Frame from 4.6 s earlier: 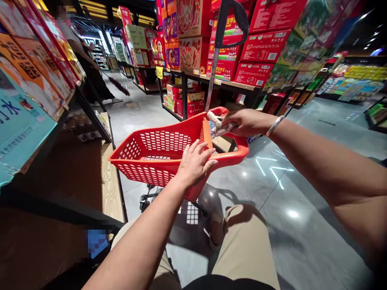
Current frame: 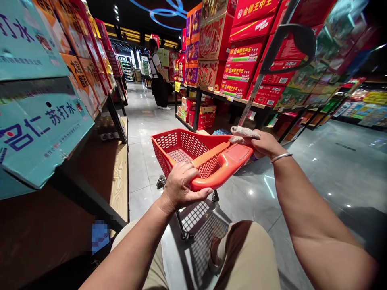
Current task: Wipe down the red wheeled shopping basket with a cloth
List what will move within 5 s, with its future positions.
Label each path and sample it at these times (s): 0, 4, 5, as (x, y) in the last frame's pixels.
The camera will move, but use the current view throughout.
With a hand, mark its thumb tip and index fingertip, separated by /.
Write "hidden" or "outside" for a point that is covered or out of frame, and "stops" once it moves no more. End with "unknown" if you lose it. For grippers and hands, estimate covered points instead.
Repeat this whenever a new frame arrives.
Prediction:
red wheeled shopping basket: (197, 158) (180, 168) (176, 170)
off-white cloth: (243, 135) (246, 183) (238, 155)
left hand: (212, 189)/(196, 185) (136, 191)/(143, 177) (157, 190)/(150, 177)
right hand: (242, 139)/(246, 139) (248, 175)/(249, 172) (243, 165)/(234, 160)

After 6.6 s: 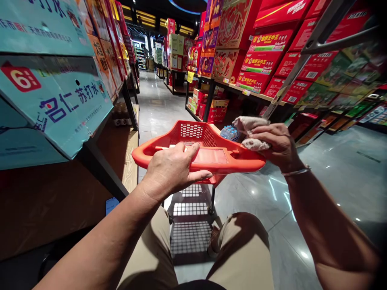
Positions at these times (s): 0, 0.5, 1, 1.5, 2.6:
red wheeled shopping basket: (197, 151) (197, 151) (190, 151) (190, 154) (189, 160)
off-white cloth: (251, 133) (247, 154) (213, 152) (214, 137) (215, 179)
left hand: (210, 172)/(197, 143) (211, 171)/(196, 144) (206, 171)/(191, 149) (206, 169)/(195, 141) (203, 160)/(193, 142)
right hand: (250, 142)/(251, 136) (248, 162)/(238, 152) (216, 159)/(214, 158) (205, 145)/(211, 142) (220, 176)/(217, 174)

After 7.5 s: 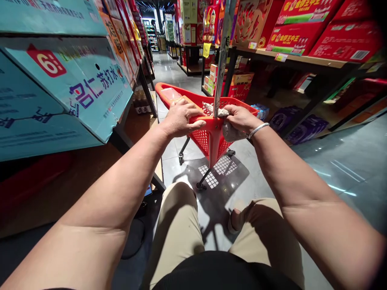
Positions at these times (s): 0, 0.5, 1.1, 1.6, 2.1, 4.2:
red wheeled shopping basket: (210, 125) (210, 124) (216, 129) (215, 129) (218, 130) (214, 129)
off-white cloth: (221, 118) (218, 122) (207, 122) (234, 124) (214, 122) (211, 124)
left hand: (202, 122)/(204, 117) (210, 123)/(213, 111) (192, 127)/(200, 109) (194, 128)/(199, 118) (195, 130)/(199, 118) (201, 128)/(208, 130)
right hand: (223, 119)/(218, 117) (217, 117)/(213, 116) (209, 124)/(203, 119) (243, 132)/(234, 123) (220, 132)/(214, 125) (217, 136)/(210, 122)

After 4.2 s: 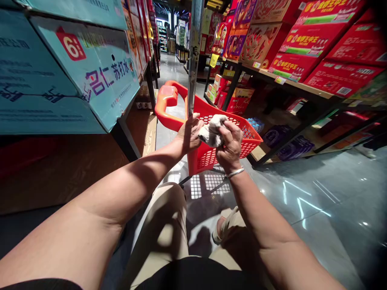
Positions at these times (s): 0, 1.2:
off-white cloth: (213, 130) (209, 157)
left hand: (203, 133)/(209, 136) (197, 131)/(197, 132)
right hand: (217, 143)/(213, 129) (216, 158)/(212, 156)

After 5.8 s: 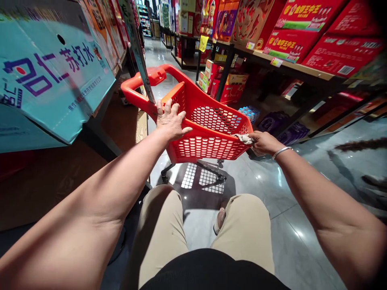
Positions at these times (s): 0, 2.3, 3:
left hand: (189, 127)/(185, 115) (220, 155)/(211, 149) (218, 155)/(209, 147)

